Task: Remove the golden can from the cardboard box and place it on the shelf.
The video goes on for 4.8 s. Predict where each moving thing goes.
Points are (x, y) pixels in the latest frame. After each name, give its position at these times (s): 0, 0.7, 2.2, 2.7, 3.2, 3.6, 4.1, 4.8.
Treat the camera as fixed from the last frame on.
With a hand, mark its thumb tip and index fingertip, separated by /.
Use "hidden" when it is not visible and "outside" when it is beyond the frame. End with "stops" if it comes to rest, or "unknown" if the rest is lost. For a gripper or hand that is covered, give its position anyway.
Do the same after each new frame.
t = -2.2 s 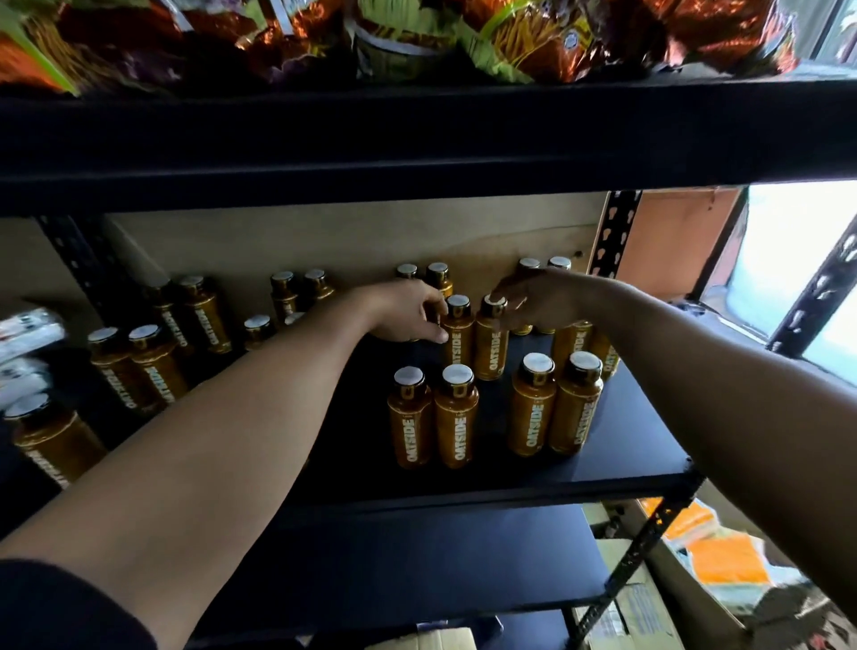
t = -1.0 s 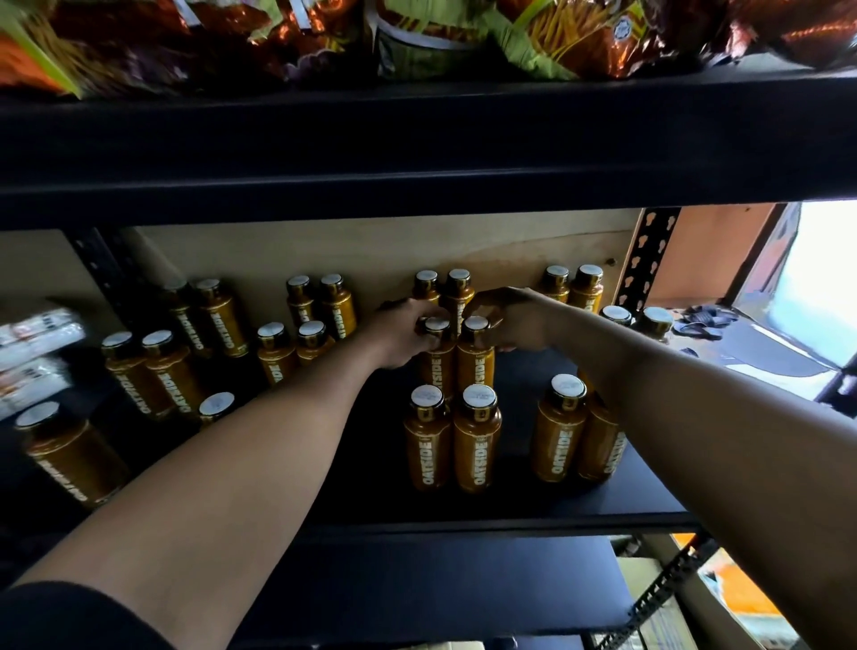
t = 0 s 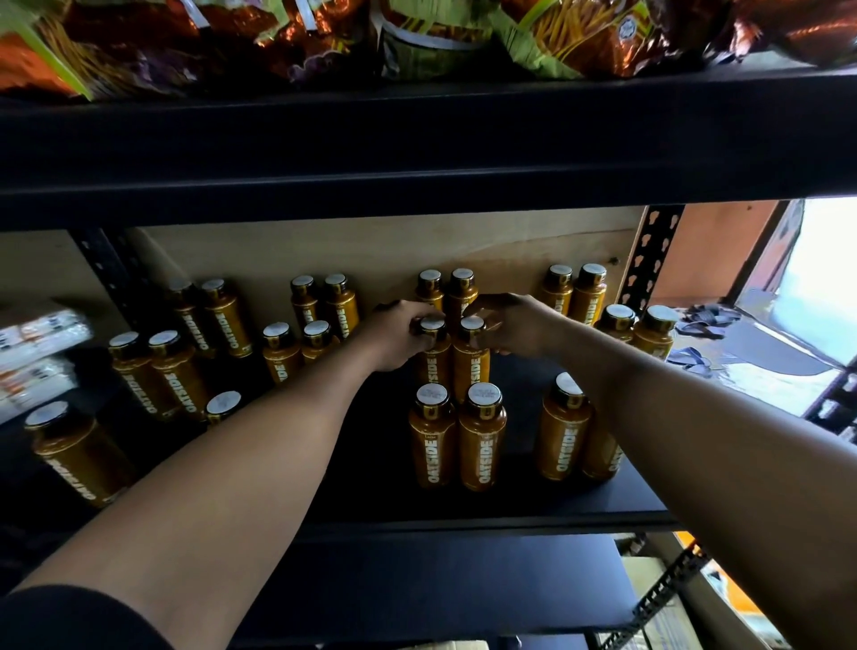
golden bottle with silver cap: (471, 355) (471, 355) (455, 339) stops
golden bottle with silver cap: (562, 429) (562, 429) (560, 430) (574, 434) (591, 435) (599, 436) (610, 438) (611, 435)
golden bottle with silver cap: (603, 449) (603, 449) (638, 442) (647, 445) (660, 447) (662, 444) (677, 444) (674, 443)
left hand: (435, 335)/(445, 304) (432, 335)/(443, 307) (588, 408)/(592, 375) (604, 412)/(612, 384) (621, 413)/(635, 383) (635, 413)/(641, 381) (646, 415)/(654, 381) (645, 416)/(651, 378)
right hand: (472, 342)/(465, 309) (471, 342)/(466, 310) (618, 417)/(599, 378) (637, 419)/(621, 383) (653, 420)/(639, 384) (661, 421)/(640, 383) (673, 417)/(652, 376) (679, 420)/(660, 379)

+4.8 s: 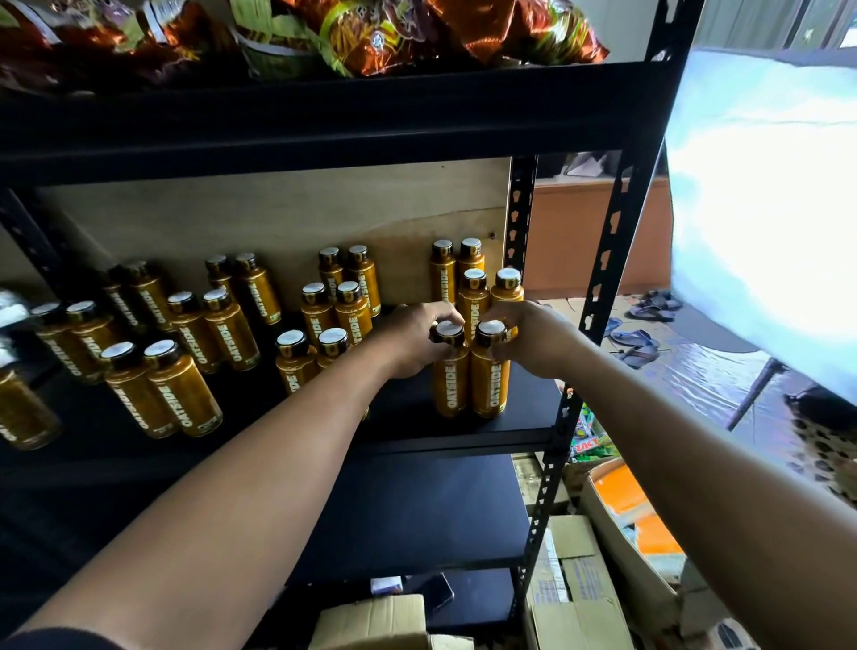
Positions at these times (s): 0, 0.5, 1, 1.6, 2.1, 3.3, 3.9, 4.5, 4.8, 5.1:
golden bottle with silver cap: (473, 298) (473, 298) (473, 298) (473, 298) (470, 302) (448, 309) (449, 307) (442, 309) stops
golden bottle with silver cap: (508, 288) (508, 288) (508, 288) (505, 295) (502, 301) (480, 306) (480, 306) (473, 304) stops
left hand: (458, 347)/(467, 318) (455, 348)/(467, 318) (458, 346)/(467, 317) (461, 300)/(456, 298) (471, 283)/(474, 255) (451, 290)/(454, 276) (452, 290)/(453, 273) (437, 261)/(433, 261) (411, 289)/(420, 263) (360, 446)/(368, 409)
right hand: (489, 351)/(479, 320) (489, 351)/(480, 320) (490, 349)/(480, 320) (479, 286)/(478, 281) (496, 282)/(499, 258) (472, 290)/(474, 271) (473, 288)/(477, 267) (465, 244)/(464, 243) (427, 253)/(432, 237) (392, 459)/(392, 413)

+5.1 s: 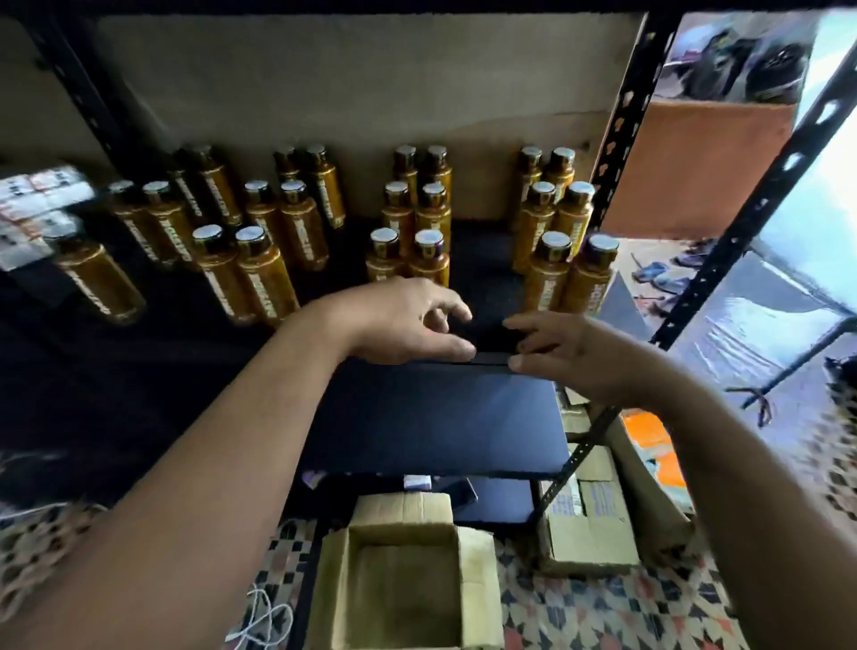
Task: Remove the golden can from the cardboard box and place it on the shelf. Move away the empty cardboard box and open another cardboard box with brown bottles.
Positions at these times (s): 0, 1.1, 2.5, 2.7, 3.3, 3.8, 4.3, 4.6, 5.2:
empty open cardboard box: (404, 583) (404, 583) (417, 585) (446, 588) (578, 641) outside outside outside outside
left hand: (479, 347)/(476, 314) (366, 607)/(360, 591) (366, 573)/(359, 545) (391, 576)/(384, 546) (518, 582)/(526, 546) (656, 618)/(681, 586) (775, 620)/(805, 589) (787, 605)/(817, 575) outside
right hand: (502, 364)/(494, 321) (435, 597)/(442, 580) (471, 583)/(482, 557) (506, 597)/(518, 571) outside outside outside outside outside

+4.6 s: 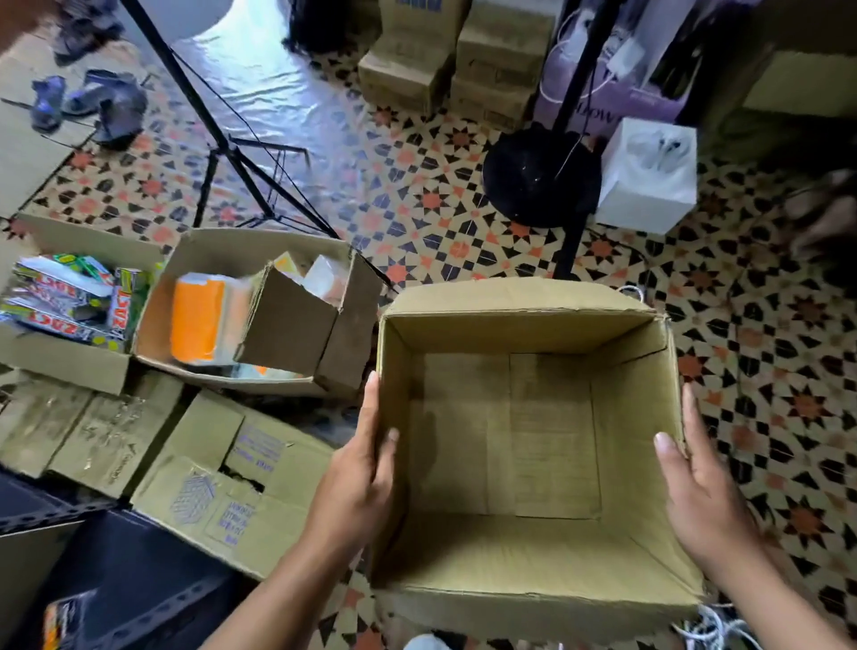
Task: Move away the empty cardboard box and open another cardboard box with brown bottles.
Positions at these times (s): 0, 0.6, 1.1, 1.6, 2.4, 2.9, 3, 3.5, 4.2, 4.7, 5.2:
empty open cardboard box: (522, 449) (538, 374) (546, 304) (518, 278) (509, 284) stops
cardboard box of brown bottles: (234, 480) (234, 480) (234, 480) (234, 480) (234, 480) (234, 480) (234, 480) (234, 480) (238, 479) (251, 483) (256, 475)
left hand: (393, 430)/(370, 368) (460, 313)/(455, 258) (494, 233)/(491, 185) (476, 220)/(472, 177) (478, 242)/(458, 207) (441, 328)/(427, 329) (416, 354)/(399, 355) (291, 496)/(266, 492) (247, 511)/(243, 514) (297, 528)/(252, 529) (271, 489)/(203, 512)
right hand: (658, 432)/(682, 378) (673, 342)/(697, 305) (673, 258)/(700, 229) (600, 247)/(623, 220) (564, 261)/(587, 244) (474, 308)/(469, 302) (451, 324)/(443, 317) (291, 455)/(285, 439) (260, 457)/(258, 457) (281, 472)/(257, 459) (239, 441)/(215, 421)

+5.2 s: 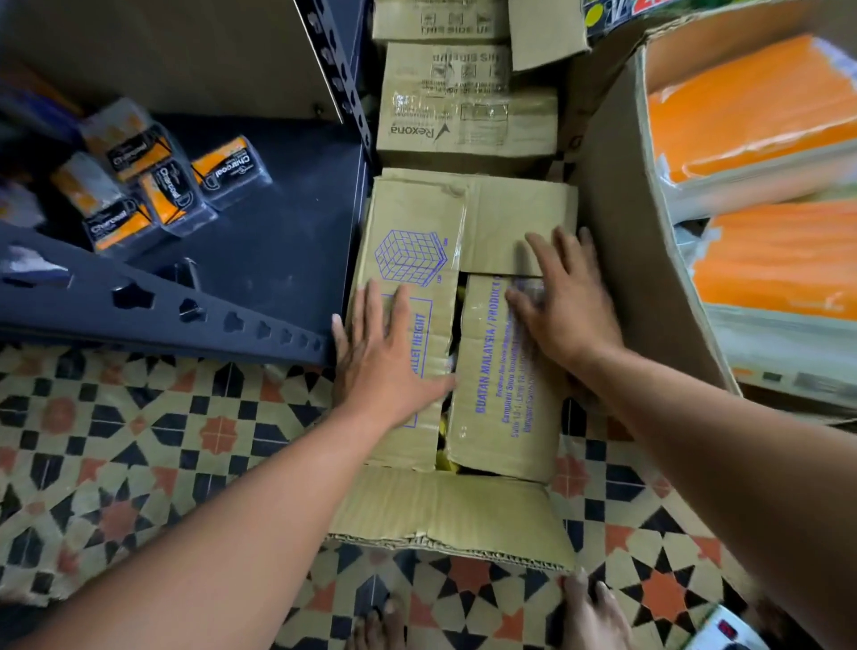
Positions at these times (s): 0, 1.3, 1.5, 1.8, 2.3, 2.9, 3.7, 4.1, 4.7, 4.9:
cardboard box of brown bottles: (462, 328) (448, 323) (449, 325) (452, 326) (448, 323) (457, 327) (467, 367) (474, 436) (496, 573) outside
left hand: (457, 370)/(398, 281) (359, 329)/(316, 237) (371, 331)/(314, 236) (386, 309)/(327, 212) (377, 303)/(332, 205) (356, 296)/(335, 200) (355, 339)/(344, 262) (345, 421)/(325, 340) (323, 596)/(306, 503) outside/(283, 636)
right hand: (514, 287)/(532, 234) (532, 164)/(575, 68) (513, 150)/(538, 90) (489, 226)/(529, 146) (434, 312)/(511, 205) (583, 304)/(640, 191) (642, 375)/(671, 299) (645, 459)/(684, 369) (737, 627)/(756, 506) outside/(770, 613)

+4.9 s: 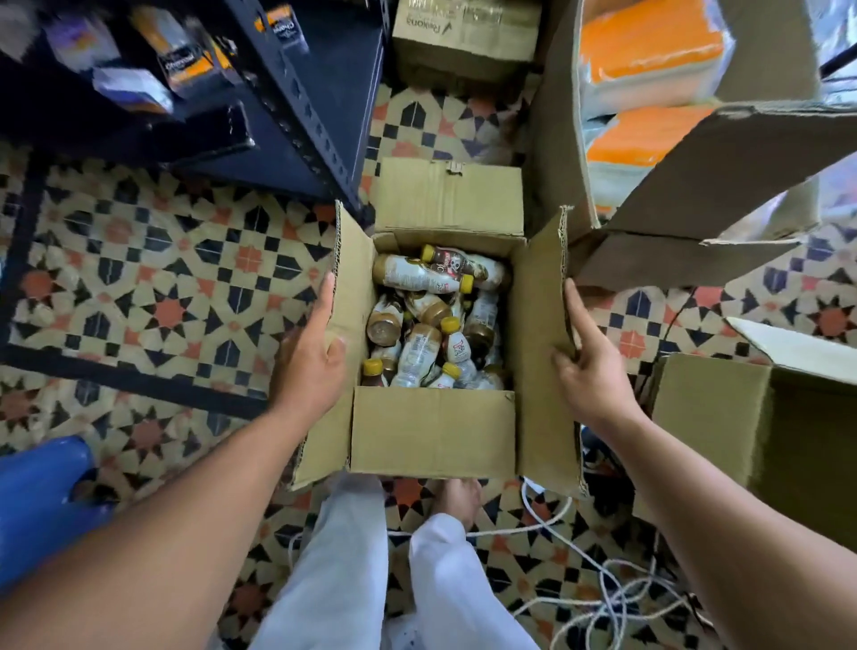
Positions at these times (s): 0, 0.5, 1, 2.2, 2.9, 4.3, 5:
cardboard box of brown bottles: (437, 335) (323, 390) (98, 398) outside outside (12, 259) (8, 256)
left hand: (337, 337)/(331, 271) (222, 421)/(179, 362) (34, 467)/outside outside outside outside outside
right hand: (560, 354)/(564, 277) (460, 380)/(432, 302) (243, 330)/(146, 259) outside (4, 153)/outside (31, 201)/(44, 159) (46, 201)/(61, 161)

